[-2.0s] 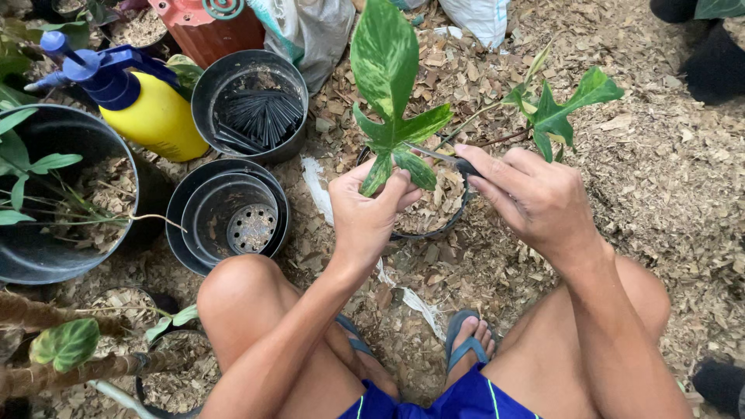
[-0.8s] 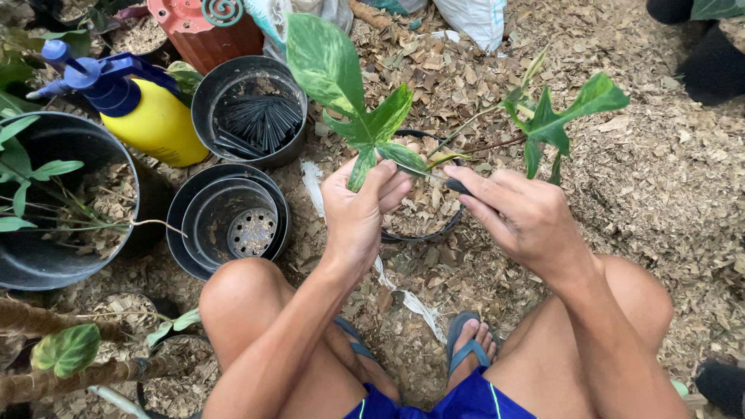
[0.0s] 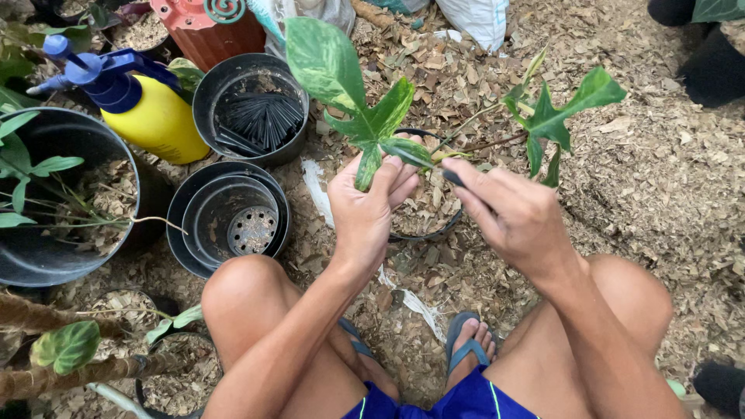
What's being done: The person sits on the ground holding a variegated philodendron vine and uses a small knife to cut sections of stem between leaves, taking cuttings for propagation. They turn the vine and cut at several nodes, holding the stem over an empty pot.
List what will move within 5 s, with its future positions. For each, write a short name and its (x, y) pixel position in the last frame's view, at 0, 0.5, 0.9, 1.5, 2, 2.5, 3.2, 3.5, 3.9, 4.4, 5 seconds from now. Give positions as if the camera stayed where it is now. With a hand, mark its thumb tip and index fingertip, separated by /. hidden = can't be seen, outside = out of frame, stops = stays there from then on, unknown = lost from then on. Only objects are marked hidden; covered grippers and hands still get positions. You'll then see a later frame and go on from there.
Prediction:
left hand: (394, 156)/(405, 138) (398, 155)/(409, 141) (374, 145)/(396, 140) (377, 148)/(396, 147) (378, 154)/(397, 146) (378, 154)/(397, 146) (379, 151)/(391, 149) (379, 151)/(393, 149) (386, 152)/(401, 149) (382, 149)/(396, 147) (385, 148)/(393, 143)

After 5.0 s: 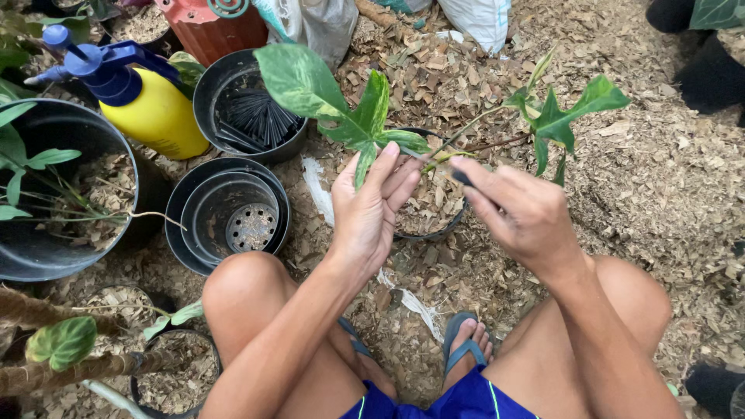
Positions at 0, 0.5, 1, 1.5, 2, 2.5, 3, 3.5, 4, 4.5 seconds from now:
left hand: (388, 147)/(396, 142) (389, 153)/(394, 148) (398, 157)/(398, 154) (400, 158)/(400, 159) (398, 161)/(398, 161) (399, 159)/(398, 158) (382, 150)/(391, 147) (394, 156)/(409, 147) (402, 159)/(402, 155) (402, 164)/(401, 154)

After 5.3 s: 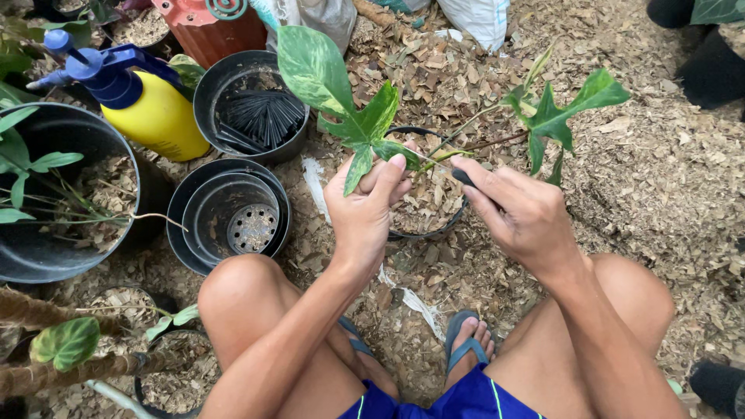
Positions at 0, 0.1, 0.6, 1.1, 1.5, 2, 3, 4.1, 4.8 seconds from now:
variegated philodendron vine: (368, 136) (367, 136) (365, 135) (376, 141) (387, 141) (382, 136) (370, 137) (359, 137) (360, 137)
left hand: (396, 160)/(397, 150) (397, 156)/(394, 150) (392, 157)/(395, 149) (407, 164)/(412, 154) (416, 173)/(420, 155) (403, 165)/(414, 148) (384, 149)/(400, 143) (379, 151)/(393, 146) (377, 151)/(392, 145)
right hand: (469, 189)/(458, 157) (469, 189)/(458, 156) (472, 190)/(462, 157) (473, 190)/(464, 158) (469, 193)/(457, 161) (467, 193)/(456, 160) (473, 193)/(462, 160) (475, 201)/(464, 169) (474, 203)/(461, 173)

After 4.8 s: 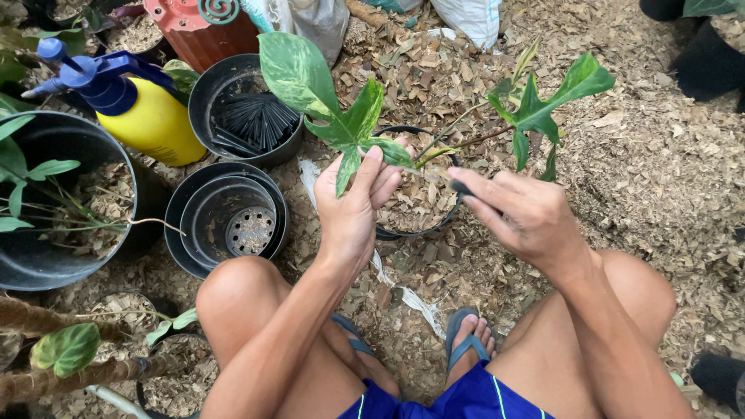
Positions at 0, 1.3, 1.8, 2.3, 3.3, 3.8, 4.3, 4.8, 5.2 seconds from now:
variegated philodendron vine: (354, 137) (370, 140) (369, 140) (369, 140) (381, 148) (387, 146) (398, 144) (405, 146) (381, 148)
small black-handled knife: (452, 183) (450, 180) (452, 183) (448, 179) (448, 175) (442, 182) (457, 172) (479, 97) (437, 97)
left hand: (372, 151)/(387, 144) (381, 156)/(394, 152) (382, 156)/(396, 153) (381, 156)/(394, 153) (410, 172)/(415, 164) (404, 180)/(416, 167) (412, 185)/(417, 172) (418, 194)/(415, 196) (380, 146)/(386, 148)
right hand: (469, 200)/(456, 170) (467, 195)/(453, 168) (469, 199)/(455, 168) (462, 195)/(450, 164) (464, 192)/(453, 157) (462, 200)/(448, 167) (473, 188)/(464, 155) (442, 136)/(452, 145) (411, 133)/(411, 133)

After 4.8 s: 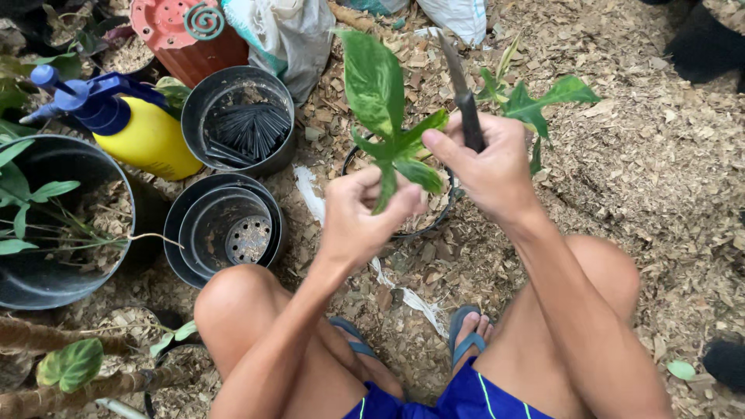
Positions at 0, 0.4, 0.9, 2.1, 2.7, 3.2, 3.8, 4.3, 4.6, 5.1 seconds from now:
variegated philodendron vine: (393, 148) (370, 151) (375, 161) (380, 163) (390, 165) (397, 168) (388, 164) (389, 165) (390, 165) (382, 161)
small black-handled knife: (463, 95) (421, 98) (416, 172) (417, 180) (427, 175) (419, 182) (424, 177) (418, 182) (416, 184) (427, 175)
left hand: (409, 195)/(407, 197) (368, 150)/(375, 151) (362, 149)/(372, 125) (363, 155)/(368, 115) (375, 165)/(369, 120) (381, 171)/(371, 118) (365, 161)/(367, 118) (365, 160)/(362, 115) (363, 162)/(356, 119) (360, 158)/(355, 113)
right hand: (429, 136)/(440, 144) (397, 135)/(398, 135) (427, 196)/(419, 146) (436, 204)/(422, 158) (447, 196)/(430, 151) (440, 201)/(421, 159) (446, 202)/(428, 159) (441, 205)/(423, 162) (440, 207)/(421, 165) (446, 201)/(429, 159)

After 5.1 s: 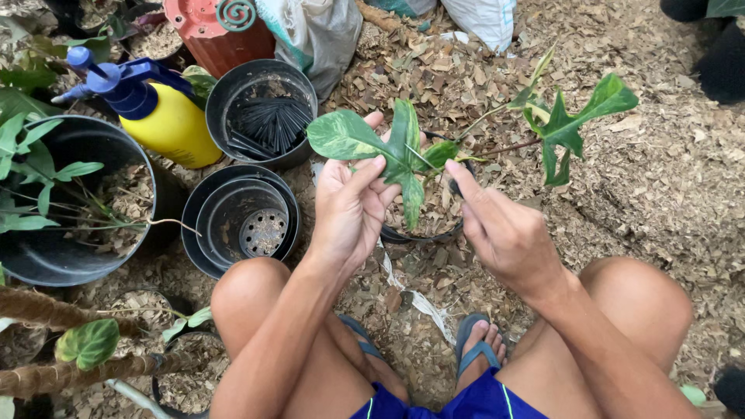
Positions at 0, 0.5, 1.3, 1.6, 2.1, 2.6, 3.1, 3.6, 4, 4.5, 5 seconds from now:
variegated philodendron vine: (404, 163) (396, 156) (396, 155) (398, 156) (395, 157) (415, 165) stops
small black-handled knife: (448, 179) (447, 183) (444, 191) (444, 192) (444, 191) (435, 193) (435, 200) (438, 197) (449, 183) (446, 184) (443, 186)
left hand: (383, 158)/(380, 113) (378, 152)/(376, 120) (375, 154)/(364, 120) (378, 156)/(364, 120) (375, 156)/(361, 120) (393, 172)/(366, 115) (391, 180)/(344, 106) (391, 181)/(355, 106) (393, 180)/(353, 108) (390, 174)/(354, 109) (372, 160)/(360, 113)
right hand: (465, 207)/(453, 163) (462, 209)/(451, 165) (464, 221)/(452, 174) (463, 222)/(452, 176) (462, 218)/(450, 172) (461, 217)/(441, 174) (461, 224)/(439, 182) (465, 217)/(443, 180) (471, 209)/(453, 168) (467, 207)/(452, 168) (464, 209)/(447, 170)

